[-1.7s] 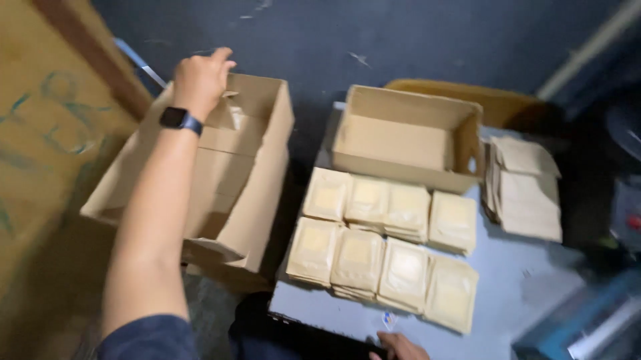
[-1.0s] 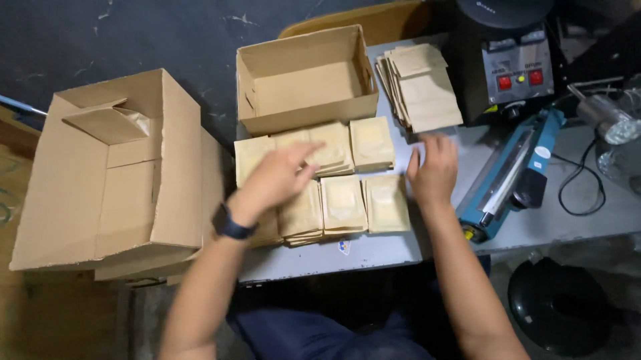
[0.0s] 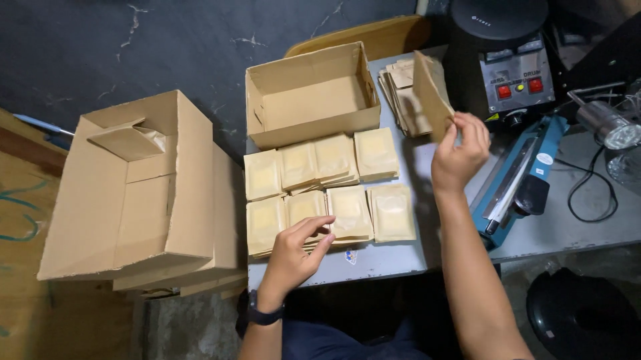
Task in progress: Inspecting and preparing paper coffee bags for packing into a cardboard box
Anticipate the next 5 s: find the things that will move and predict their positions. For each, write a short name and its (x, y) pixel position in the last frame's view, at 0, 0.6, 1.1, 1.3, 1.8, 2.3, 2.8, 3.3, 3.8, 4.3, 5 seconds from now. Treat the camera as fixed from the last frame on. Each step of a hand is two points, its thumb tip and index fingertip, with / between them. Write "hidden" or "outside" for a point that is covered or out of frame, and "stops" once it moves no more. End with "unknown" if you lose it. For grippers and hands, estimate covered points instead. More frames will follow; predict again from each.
brown paper bag: (434, 95) (368, 169) (380, 184) (381, 177) (368, 151) (409, 163) (388, 192) (378, 208) (346, 194) (332, 173) (310, 190)
left hand: (332, 237)/(337, 220) (386, 216)/(366, 180) (361, 207)/(364, 213) (373, 206)/(373, 214) (361, 197)/(367, 196) (386, 215)/(390, 213) (348, 191)/(321, 137) (312, 169)/(338, 156) (267, 180)/(294, 164) (293, 211)/(249, 178) (286, 199)/(291, 188)
right hand: (453, 123)/(450, 123) (376, 208)/(389, 210) (412, 198)/(411, 211) (398, 221)/(389, 232) (385, 186)/(368, 167) (374, 181)/(356, 165) (397, 193)/(384, 182) (387, 202)/(367, 186) (383, 237)/(355, 198) (363, 203)/(333, 198) (341, 244)/(320, 237)

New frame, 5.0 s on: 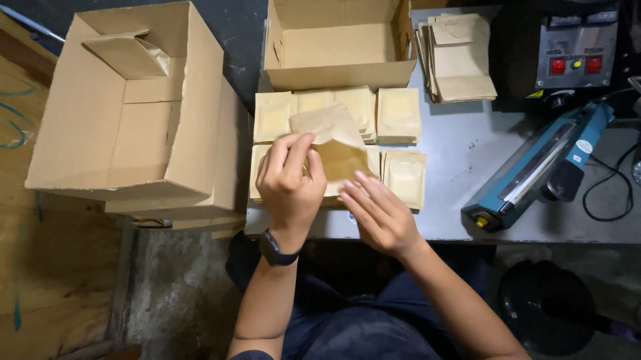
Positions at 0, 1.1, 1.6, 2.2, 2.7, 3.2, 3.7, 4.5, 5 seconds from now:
brown paper bag: (333, 143) (333, 137) (332, 137) (333, 138) (338, 132) (345, 131) (380, 151) (362, 180) (364, 178)
flat kraft coffee sachet: (405, 180) (401, 182) (402, 183) (437, 168) (365, 174) hidden hidden hidden hidden
left hand: (305, 148)/(315, 136) (304, 145)/(313, 134) (306, 144)/(313, 132) (306, 144)/(316, 135) (319, 139)/(325, 131) (357, 154)/(363, 150) (418, 181)/(419, 181) (293, 126)/(320, 110) (308, 127)/(331, 124)
right hand: (356, 206)/(336, 195) (400, 195)/(413, 161) (403, 190)/(415, 169) (456, 169)/(461, 167) (387, 180)/(379, 188) (369, 178)/(364, 174) (372, 188)/(369, 188) (391, 197)/(388, 196) (393, 199)/(390, 198)

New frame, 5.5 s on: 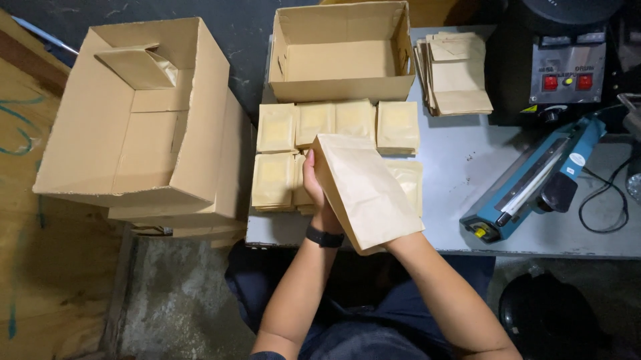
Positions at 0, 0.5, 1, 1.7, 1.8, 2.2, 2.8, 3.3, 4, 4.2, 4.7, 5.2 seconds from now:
brown paper bag: (365, 192) (361, 195) (330, 181) (321, 180) (321, 180) (323, 180) (320, 177) (325, 176) (324, 172) (328, 177) (348, 182) (353, 189)
flat kraft coffee sachet: (406, 184) (406, 184) (406, 184) (400, 193) (400, 194) (400, 196) (428, 195) (401, 227) (337, 226) (332, 218) hidden hidden
left hand: (317, 144)/(334, 139) (318, 149)/(338, 146) (298, 151)/(319, 149) (288, 155)/(310, 151) (289, 157)/(310, 153) (289, 158)/(310, 153) (284, 159)/(306, 151) (287, 158)/(309, 148) (284, 154)/(305, 141) (288, 160)/(308, 145) (290, 158)/(313, 143) (302, 156)/(324, 146)
right hand: (393, 217)/(390, 216) (357, 220)/(351, 215) (380, 225)/(364, 219) (400, 209)/(405, 167) (402, 210)/(407, 171) (400, 213)/(412, 176) (443, 197)/(447, 195) (414, 238)/(408, 210) (340, 225)/(331, 213) (339, 209)/(329, 199) (357, 202)/(358, 211) (357, 191)/(358, 196)

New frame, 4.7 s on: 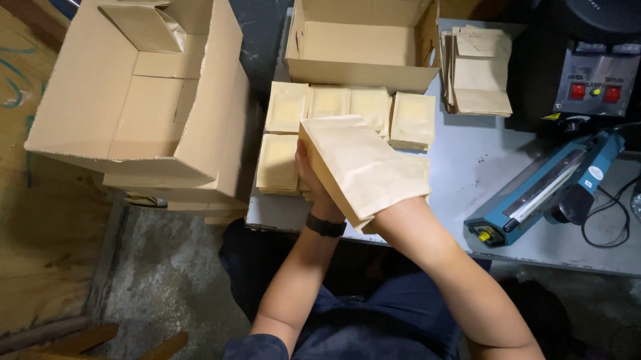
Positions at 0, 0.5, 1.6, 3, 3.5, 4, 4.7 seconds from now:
brown paper bag: (363, 170) (369, 177) (348, 170) (338, 171) (339, 170) (336, 168) (336, 165)
flat kraft coffee sachet: (417, 178) (417, 178) (417, 178) (408, 185) (415, 188) (436, 184) (460, 205)
left hand: (305, 138)/(330, 125) (321, 137)/(342, 129) (310, 143)/(331, 136) (300, 145)/(320, 137) stops
right hand: (374, 191)/(374, 200) (374, 179)/(374, 185) (473, 178)/(446, 180) (413, 209)/(419, 166) (424, 199)/(430, 178) (445, 187)/(454, 184) (473, 212)/(478, 199)

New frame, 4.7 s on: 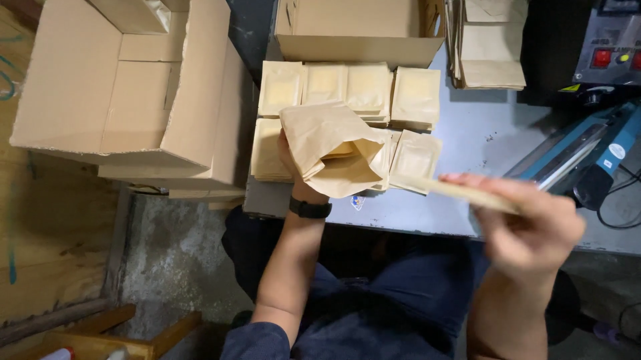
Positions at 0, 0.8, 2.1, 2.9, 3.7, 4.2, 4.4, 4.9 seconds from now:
brown paper bag: (330, 148) (332, 143) (339, 143) (342, 140) (339, 144) stops
flat kraft coffee sachet: (456, 192) (356, 252) (362, 167) hidden hidden hidden hidden hidden
right hand: (470, 199)/(476, 185) (404, 256)/(369, 238) (396, 159)/(367, 160) (382, 155)/(378, 169) (370, 175)/(357, 186) (370, 193)/(367, 198) (370, 191)/(362, 192) (364, 183)/(366, 190)

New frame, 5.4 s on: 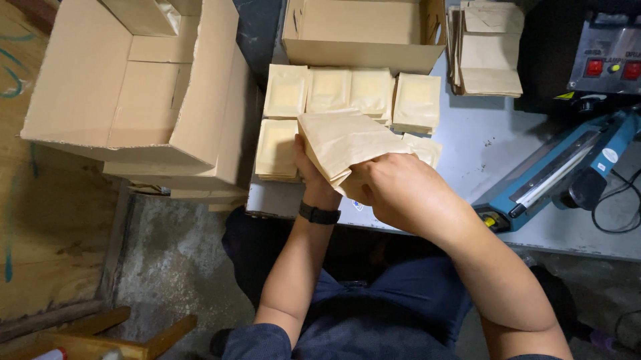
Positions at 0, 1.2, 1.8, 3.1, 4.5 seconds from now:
brown paper bag: (349, 150) (325, 151) (328, 150) (359, 153) (344, 152)
flat kraft coffee sachet: hidden (387, 152) (421, 136) hidden hidden
flat kraft coffee sachet: (424, 154) (424, 154) (424, 154) (424, 154) (416, 166)
left hand: (301, 131)/(327, 123) (279, 138)/(303, 126) (280, 134)/(303, 122) (299, 132)/(327, 120) (303, 125)/(329, 117)
right hand: (372, 187)/(373, 192) (378, 186)/(376, 171) (448, 152)/(436, 143) (377, 189)/(373, 192) (414, 182)/(434, 147)

